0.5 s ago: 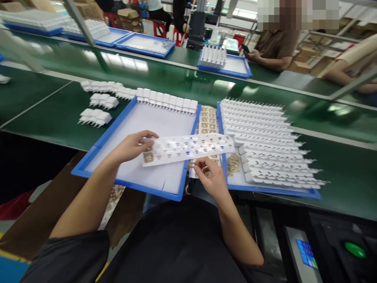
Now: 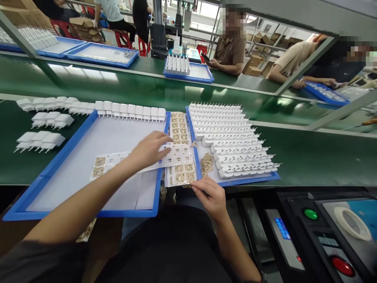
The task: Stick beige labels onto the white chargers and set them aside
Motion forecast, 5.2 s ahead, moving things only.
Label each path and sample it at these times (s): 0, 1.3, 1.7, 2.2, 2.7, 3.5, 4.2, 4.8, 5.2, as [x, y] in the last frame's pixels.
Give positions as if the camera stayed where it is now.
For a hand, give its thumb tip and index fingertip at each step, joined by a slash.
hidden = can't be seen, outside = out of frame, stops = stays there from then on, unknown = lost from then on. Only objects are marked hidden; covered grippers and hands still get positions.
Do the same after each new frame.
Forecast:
white charger: hidden [159, 177] [157, 181] [157, 184] [157, 184] [158, 182] [159, 184] [120, 144] [106, 132]
beige label: [186, 185] [157, 192] [161, 190] [158, 185] [157, 185] [155, 186] [156, 187] hidden hidden
left hand: [171, 148]/[172, 142] [151, 183]/[155, 171] [158, 191]/[159, 173] [160, 196]/[158, 175] [160, 196]/[158, 175] [162, 192]/[157, 178] [162, 194]/[159, 176] [124, 146]/[121, 140] [104, 117]/[93, 113]
right hand: [195, 187]/[189, 184] [165, 187]/[165, 187] [165, 183]/[164, 183] [164, 179]/[162, 178] [163, 179]/[162, 178] [161, 179]/[160, 176] [165, 185]/[162, 185] [200, 157]/[200, 150] [199, 158]/[198, 153]

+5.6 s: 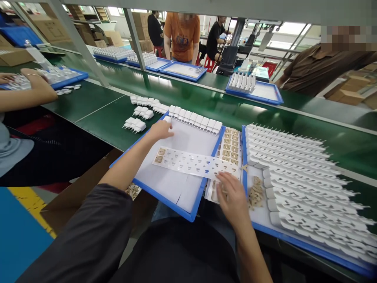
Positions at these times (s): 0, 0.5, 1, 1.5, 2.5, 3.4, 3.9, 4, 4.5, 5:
white label backing strip: [196, 164] [193, 166] [190, 177] [192, 180] [196, 172] stops
white charger: hidden hidden hidden hidden hidden hidden [252, 223] [239, 216] [218, 205] [217, 203]
beige label: hidden hidden hidden [160, 177] [219, 213] [252, 238] [242, 238] [229, 229] [217, 206] [215, 203]
beige label: hidden [154, 161] [158, 182] [159, 186] [157, 176] stops
left hand: [174, 135]/[170, 129] [165, 152]/[163, 147] [167, 170]/[167, 152] [162, 167]/[166, 155] [167, 155]/[167, 151] [283, 227]/[291, 237] [234, 221]/[234, 204] [225, 217]/[226, 201] [212, 210]/[212, 194] [211, 207]/[213, 193]
right hand: [219, 185]/[216, 176] [195, 186]/[190, 179] [167, 173]/[158, 167] [165, 172]/[159, 169] [225, 218]/[225, 219] [261, 245]/[260, 246] [254, 238]/[255, 241] [240, 229]/[242, 232] [226, 205]/[227, 204] [222, 202]/[224, 201]

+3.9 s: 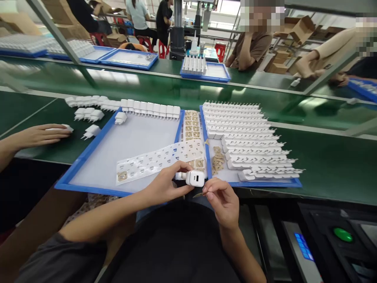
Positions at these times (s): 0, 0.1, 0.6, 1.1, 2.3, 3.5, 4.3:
white charger: [194, 178] [187, 177] [177, 176] [175, 176] [175, 178] [129, 116] [127, 119]
beige label: [199, 195] [187, 193] [176, 179] [174, 177] [174, 181] hidden hidden
left hand: [194, 185]/[192, 172] [186, 186]/[185, 172] [175, 184]/[173, 170] [174, 182]/[172, 169] [175, 182]/[171, 173] [134, 116]/[127, 114] [124, 160]/[121, 162]
right hand: [208, 191]/[208, 193] [196, 189]/[197, 191] [184, 174]/[184, 173] [180, 174]/[181, 172] [180, 175]/[178, 169] [213, 164]/[212, 160] [126, 174]/[116, 172]

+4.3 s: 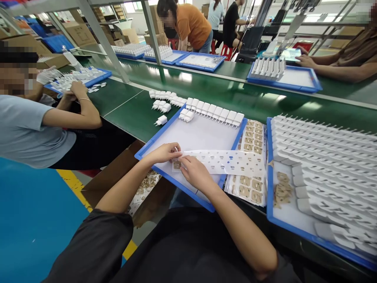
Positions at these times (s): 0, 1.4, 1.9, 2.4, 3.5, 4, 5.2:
white label backing strip: [217, 162] hidden [150, 196] stops
white charger: hidden hidden hidden hidden [341, 231] [265, 200] [258, 199]
beige label: [177, 164] [276, 209] [289, 225] [298, 231] [300, 240] [255, 206] [247, 199]
right hand: [182, 168]/[176, 163] [288, 217]/[289, 217] [300, 233]/[299, 233] [312, 240]/[308, 238] [313, 241]/[311, 242] [264, 205]/[264, 206] [258, 193]/[262, 195]

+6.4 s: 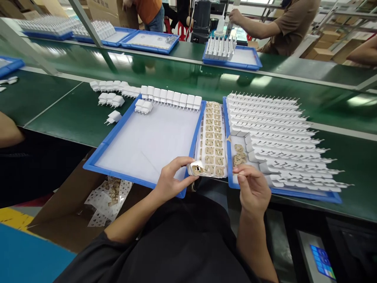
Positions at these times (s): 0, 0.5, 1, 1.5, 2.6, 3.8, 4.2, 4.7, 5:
white label sheet with beige labels: [213, 138] [213, 138] [213, 138] [213, 138] [212, 142] [214, 137] [215, 136] [213, 148] [215, 148]
white charger: [196, 167] [188, 162] [158, 112] hidden [154, 109] stops
left hand: [197, 176]/[196, 162] [189, 169]/[188, 157] [161, 115]/[157, 112] [167, 106]/[161, 103] [213, 176]/[222, 165] [213, 165]/[226, 152] [213, 163]/[223, 149] [196, 181]/[219, 159] [208, 188]/[225, 172]
right hand: [235, 177]/[235, 175] [243, 166]/[247, 163] [244, 163]/[247, 157] [233, 167]/[231, 161] [220, 179]/[220, 177] [230, 166]/[224, 164] [230, 162]/[226, 162] [224, 198]/[217, 195] [229, 198]/[225, 193]

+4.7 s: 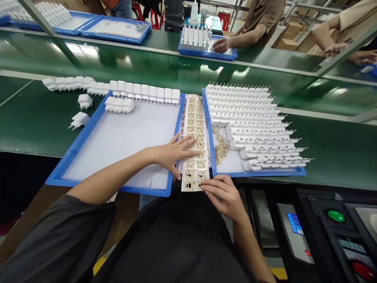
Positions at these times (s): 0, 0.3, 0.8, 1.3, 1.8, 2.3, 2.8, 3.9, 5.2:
white charger: hidden hidden hidden hidden hidden [256, 166] [206, 174] [192, 173] [193, 172]
beige label: hidden hidden hidden [198, 177] [226, 191] [238, 190] [209, 195] [195, 173] [193, 175]
left hand: [181, 177]/[202, 152] [193, 182]/[209, 163] [194, 175]/[204, 160] [193, 174]/[204, 159] [215, 173]/[219, 157] [256, 173]/[255, 163] [201, 170]/[202, 164] [191, 181]/[195, 165] [190, 180]/[192, 168]
right hand: [209, 189]/[202, 187] [213, 188]/[209, 183] [206, 182]/[204, 171] [203, 178]/[201, 175] [232, 196]/[231, 196] [245, 193]/[248, 194] [217, 189]/[220, 191] [202, 169]/[203, 169] [201, 167]/[203, 164]

